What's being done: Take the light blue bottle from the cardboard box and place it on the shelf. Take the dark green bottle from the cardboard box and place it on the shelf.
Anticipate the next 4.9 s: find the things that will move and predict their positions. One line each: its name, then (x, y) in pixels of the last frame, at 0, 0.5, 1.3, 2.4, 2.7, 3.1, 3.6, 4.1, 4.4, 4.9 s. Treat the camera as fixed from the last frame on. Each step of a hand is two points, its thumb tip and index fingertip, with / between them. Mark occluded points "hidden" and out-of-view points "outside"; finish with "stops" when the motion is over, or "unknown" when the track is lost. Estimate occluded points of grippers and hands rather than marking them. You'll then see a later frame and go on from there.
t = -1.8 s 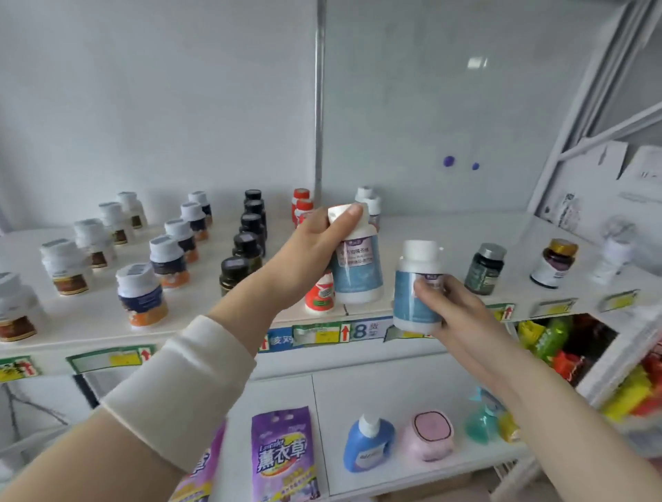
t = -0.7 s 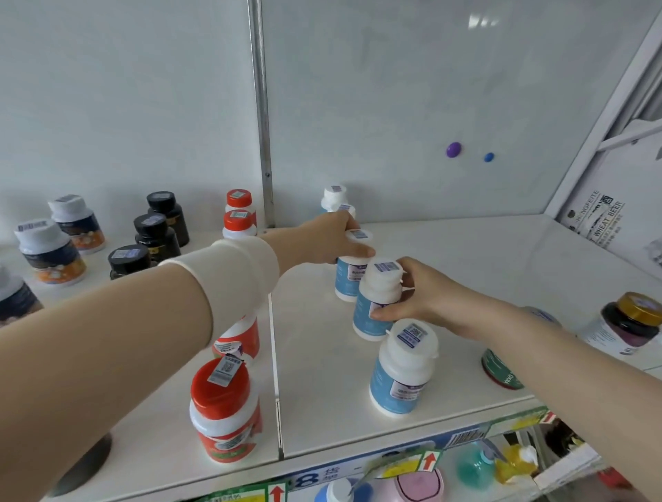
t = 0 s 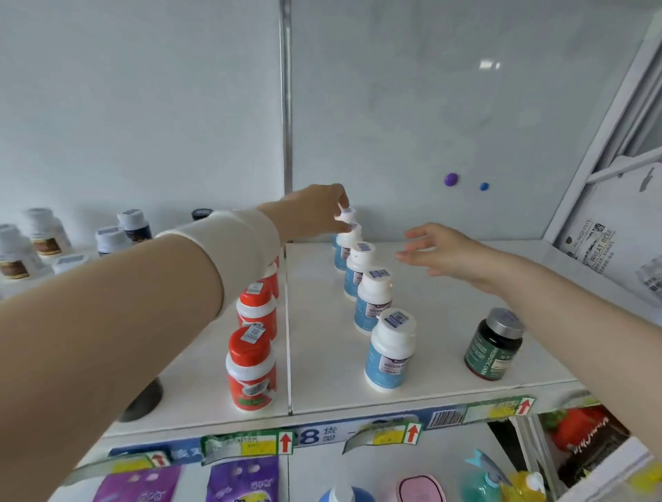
dark green bottle with silver cap: hidden hidden hidden outside outside hidden hidden outside outside (479, 251)
dark green bottle with silver cap: hidden hidden hidden outside outside outside hidden outside outside (611, 293)
left hand: (353, 226)/(346, 206) outside/(1, 248) unknown
right hand: (392, 256)/(398, 234) (142, 287)/(158, 244) unknown

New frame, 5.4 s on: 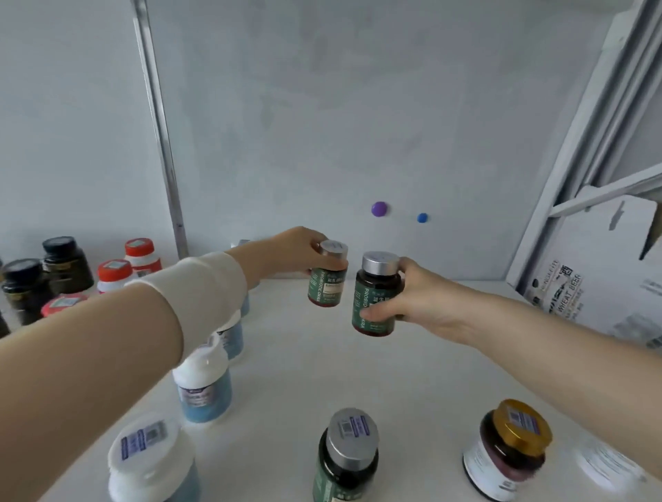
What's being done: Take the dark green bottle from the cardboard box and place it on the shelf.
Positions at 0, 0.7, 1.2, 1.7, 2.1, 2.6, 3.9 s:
dark green bottle with silver cap: (376, 294) (336, 303) (333, 297) (334, 290) stops
left hand: (345, 260)/(334, 260) (339, 271)/(328, 258) (338, 267)/(328, 254) (297, 247)/(298, 216) (20, 286)/(42, 247) unknown
right hand: (358, 317)/(366, 272) (318, 316)/(339, 282) (314, 312)/(338, 281) (333, 275)/(354, 241) (167, 318)/(181, 267) unknown

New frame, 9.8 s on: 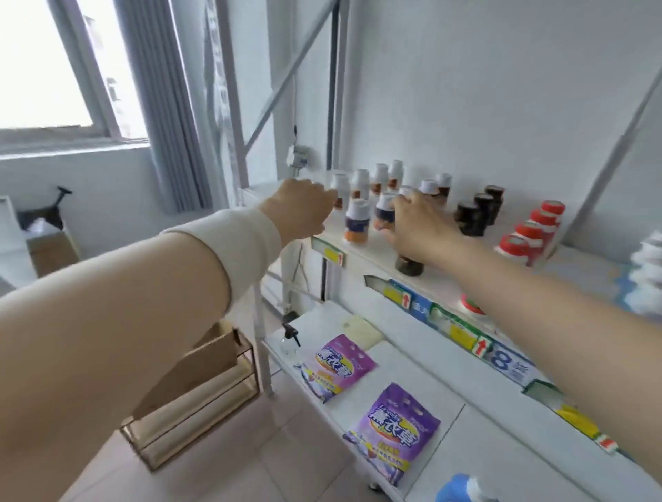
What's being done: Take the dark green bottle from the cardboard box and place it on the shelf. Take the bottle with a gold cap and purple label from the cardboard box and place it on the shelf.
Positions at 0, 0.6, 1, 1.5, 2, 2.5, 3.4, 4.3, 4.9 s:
gold-capped bottle with purple label: hidden hidden (191, 366) (191, 366) (191, 366) (185, 356) (151, 297) (372, 282) outside
gold-capped bottle with purple label: hidden (213, 341) (213, 341) (213, 341) (223, 357) (211, 358) (189, 322) (407, 362) outside
left hand: (320, 217)/(327, 196) (147, 398)/(152, 393) (171, 375)/(171, 375) (180, 343)/(178, 345) (194, 363)/(190, 368) (186, 353)/(181, 355) (157, 285)/(160, 292) (395, 249)/(404, 268) outside
right hand: (380, 224)/(394, 203) (184, 413)/(195, 398) (203, 368)/(210, 364) (201, 332)/(207, 327) (212, 356)/(211, 350) (201, 356)/(206, 350) (182, 313)/(185, 316) (387, 355)/(401, 336) outside

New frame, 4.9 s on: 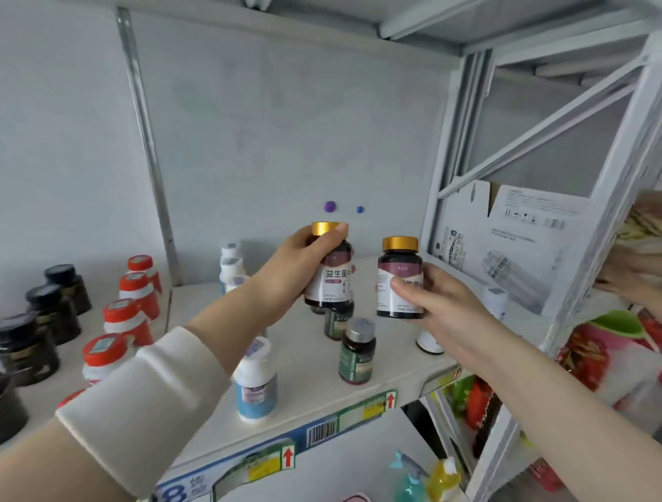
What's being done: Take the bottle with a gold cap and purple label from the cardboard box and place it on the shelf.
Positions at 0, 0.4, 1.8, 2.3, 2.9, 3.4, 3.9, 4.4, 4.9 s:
gold-capped bottle with purple label: (328, 265) (373, 237) (351, 244) hidden hidden hidden hidden hidden hidden
gold-capped bottle with purple label: (399, 277) (417, 248) (365, 261) stops
left hand: (345, 226)/(349, 237) (390, 208)/(384, 214) (362, 241)/(350, 237) (325, 228)/(312, 213) outside unknown
right hand: (390, 283)/(385, 263) (411, 255)/(408, 228) (360, 269)/(360, 249) (366, 242)/(363, 223) outside unknown

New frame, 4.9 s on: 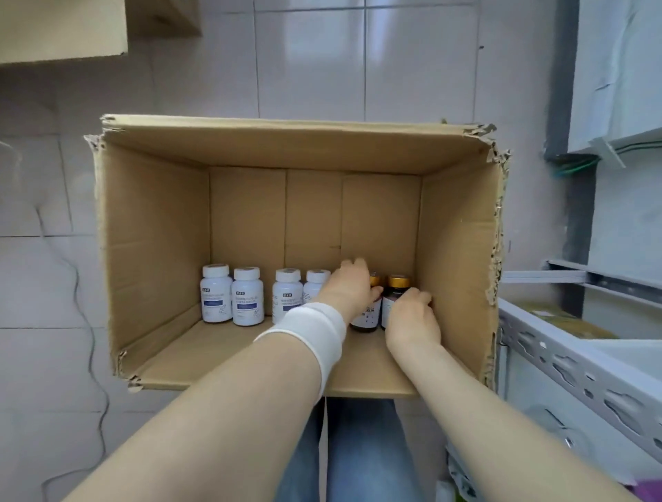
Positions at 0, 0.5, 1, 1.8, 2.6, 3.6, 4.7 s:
gold-capped bottle with purple label: (366, 305) (357, 286) (279, 409) hidden hidden hidden hidden
gold-capped bottle with purple label: (394, 301) (392, 313) outside hidden hidden hidden hidden
left hand: (379, 284)/(359, 268) (375, 275)/(357, 252) (343, 420)/(303, 281) unknown
right hand: (404, 305)/(413, 296) (380, 322)/(410, 294) outside/(466, 443) unknown

